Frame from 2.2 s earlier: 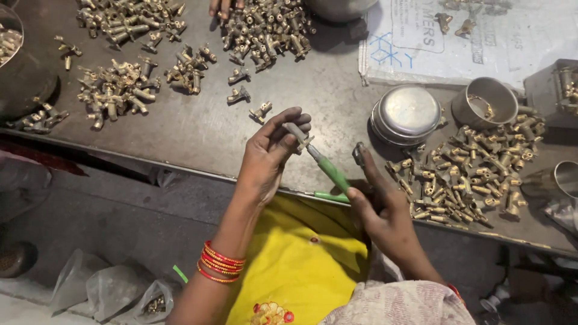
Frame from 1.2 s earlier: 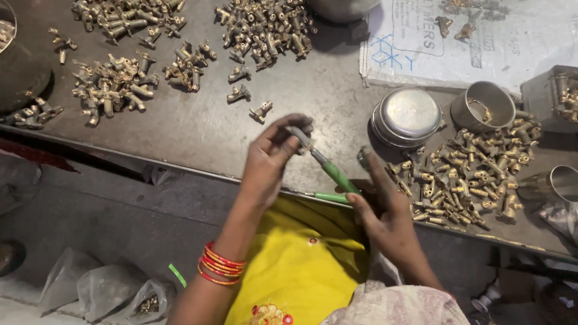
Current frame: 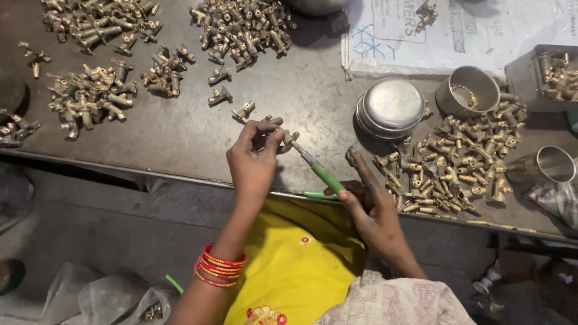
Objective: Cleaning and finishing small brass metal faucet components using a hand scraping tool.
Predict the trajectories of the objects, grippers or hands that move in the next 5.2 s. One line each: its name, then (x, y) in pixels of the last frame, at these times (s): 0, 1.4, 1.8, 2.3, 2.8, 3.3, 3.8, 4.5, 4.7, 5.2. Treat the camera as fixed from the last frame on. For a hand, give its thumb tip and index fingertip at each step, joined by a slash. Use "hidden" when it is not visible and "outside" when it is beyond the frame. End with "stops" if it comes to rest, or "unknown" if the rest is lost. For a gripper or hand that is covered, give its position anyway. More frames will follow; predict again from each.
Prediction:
green-handled scraping tool: (325, 175) (308, 191) (307, 249) (312, 257) (297, 258) (312, 206) (306, 195) (317, 193) (320, 171) (319, 192)
brass faucet component: (285, 140) hidden hidden hidden hidden (284, 170) (249, 139) (277, 141) (281, 135) (276, 141)
left hand: (280, 132)/(275, 129) (287, 167)/(292, 157) (323, 183)/(327, 185) (327, 182)/(331, 187) (329, 185)/(331, 190) (305, 158)/(304, 157) (225, 117)/(248, 116) (266, 133)/(272, 113) (272, 133)/(279, 113) (273, 144)/(269, 117)
right hand: (342, 194)/(355, 151) (324, 208)/(341, 158) (317, 188)/(349, 125) (300, 209)/(344, 139) (313, 171)/(308, 145) (319, 195)/(333, 146) (318, 209)/(328, 160) (333, 199)/(334, 154) (334, 189)/(350, 142) (336, 195)/(327, 209)

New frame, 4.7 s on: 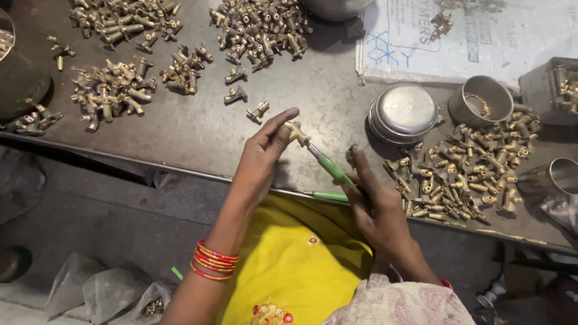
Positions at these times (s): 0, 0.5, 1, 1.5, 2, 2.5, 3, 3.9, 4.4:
green-handled scraping tool: (334, 170) (331, 190) (331, 181) (326, 186) (393, 143) (347, 169) (343, 177) (334, 181) (320, 189)
brass faucet component: (296, 133) (291, 138) (276, 131) (290, 154) (411, 47) hidden hidden hidden hidden
brass faucet component: (285, 124) (285, 124) (285, 124) (285, 124) (288, 124) (300, 136) (306, 145) (255, 145) hidden
left hand: (289, 130)/(295, 111) (288, 141)/(286, 114) (272, 132)/(272, 108) (285, 150)/(289, 135) (291, 117)/(280, 105) (296, 136)/(303, 124) (305, 161)/(316, 134) (254, 143)/(251, 122) (307, 160)/(311, 149)
right hand: (347, 188)/(365, 142) (348, 194)/(339, 208) (349, 200)/(362, 153) (341, 204)/(355, 160) (405, 155)/(431, 120) (362, 185)/(375, 142) (358, 190)/(365, 142) (342, 199)/(368, 150) (331, 204)/(350, 154)

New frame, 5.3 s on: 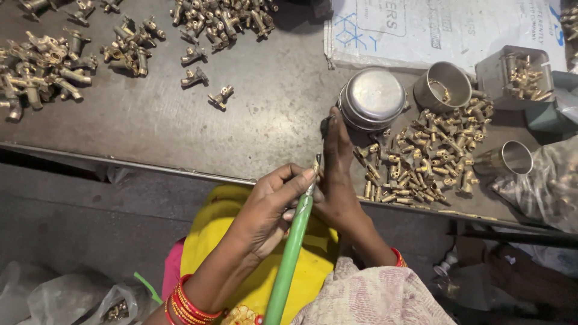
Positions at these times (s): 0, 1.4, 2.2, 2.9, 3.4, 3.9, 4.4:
green-handled scraping tool: (291, 253) (287, 190) (302, 170) (302, 187) (292, 181) (364, 130) (301, 168)
brass faucet component: hidden (228, 131) (261, 132) (208, 107) (250, 148) hidden hidden
brass faucet component: (221, 97) (221, 97) (221, 97) (221, 97) (221, 97) (225, 94) (251, 121)
left hand: (309, 173)/(313, 182) (198, 108)/(222, 104) (255, 131)/(257, 107) (199, 108)/(194, 84) (241, 142)/(247, 126) (220, 88)/(214, 67) (249, 108)/(247, 111)
right hand: (289, 181)/(332, 118) (303, 205)/(315, 153) (312, 188)/(329, 141) (319, 191)/(314, 150) (309, 196)/(315, 152) (370, 142)/(383, 105) (315, 187)/(329, 142)

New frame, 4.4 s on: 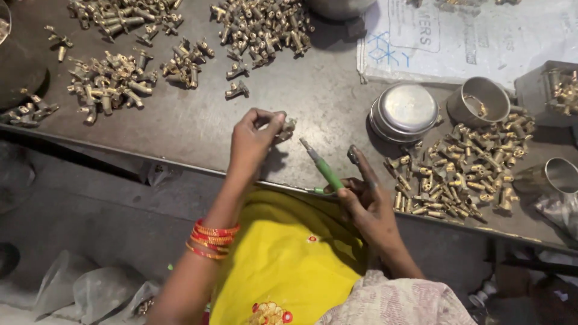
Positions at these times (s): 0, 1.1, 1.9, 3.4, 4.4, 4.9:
green-handled scraping tool: (329, 173) (315, 186) (312, 193) (297, 232) (314, 185) (323, 182)
brass faucet component: (284, 129) (275, 154) hidden hidden (283, 150) (286, 147)
left hand: (283, 118)/(280, 121) (270, 146)/(274, 131) (294, 162)/(301, 152) (309, 180)/(311, 181) (257, 132)/(279, 128) (277, 138)/(285, 121)
right hand: (342, 191)/(357, 150) (333, 198)/(345, 156) (324, 208)/(340, 157) (330, 174)/(312, 135) (324, 206)/(335, 158) (334, 198)/(345, 153)

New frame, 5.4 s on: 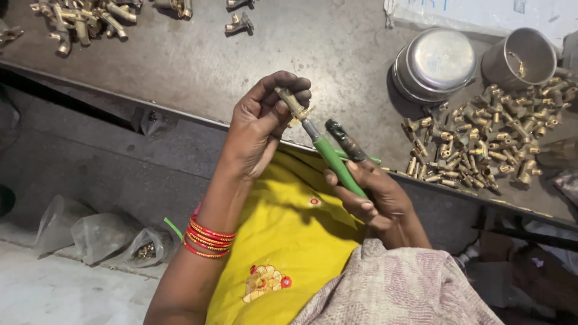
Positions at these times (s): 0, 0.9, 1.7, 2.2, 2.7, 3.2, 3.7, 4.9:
green-handled scraping tool: (334, 162) (331, 153) (389, 114) (334, 133) (338, 133) (340, 129) (343, 131) (340, 145)
brass faucet component: (294, 105) (291, 117) hidden hidden hidden hidden hidden hidden
brass faucet component: (239, 25) (239, 25) (244, 26) (298, 84) (250, 65) stops
brass faucet component: (240, 1) (240, 1) (240, 1) (240, 1) (238, 4) (290, 47) (288, 52) (293, 88)
left hand: (289, 102)/(291, 78) (287, 113)/(289, 92) (243, 23)/(237, 21) (289, 79)/(299, 73) (235, 7)/outside (275, 23)/(262, 22) (295, 47)/(286, 44) (296, 72)/(296, 51)
right hand: (356, 165)/(335, 149) (349, 168)/(364, 120) (403, 124)/(428, 87) (349, 149)/(366, 105) (353, 151)/(369, 112) (354, 147)/(370, 107) (355, 149)/(372, 111) (361, 145)/(347, 122)

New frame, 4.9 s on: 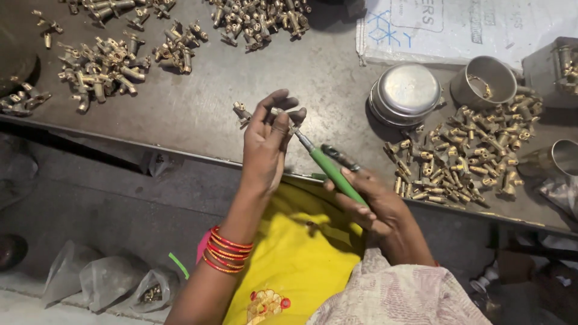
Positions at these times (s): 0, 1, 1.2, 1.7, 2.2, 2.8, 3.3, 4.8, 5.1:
green-handled scraping tool: (332, 173) (322, 176) (318, 175) (314, 245) (304, 245) (303, 211) (316, 181) (325, 177) (326, 179)
brass faucet component: (285, 125) hidden hidden hidden hidden (285, 167) hidden (272, 112) (254, 107)
left hand: (285, 113)/(285, 94) (295, 150)/(302, 141) (300, 147)/(307, 137) (333, 172)/(338, 176) (327, 171)/(332, 175) (305, 156)/(307, 156) (259, 117)/(270, 119) (270, 121)/(262, 91) (251, 108)/(245, 83)
right hand: (351, 173)/(338, 152) (336, 193)/(358, 144) (331, 194)/(348, 142) (312, 175)/(351, 106) (313, 167)/(343, 118) (325, 178)/(337, 129) (328, 194)/(341, 144) (345, 184)/(331, 195) (345, 188)/(343, 144)

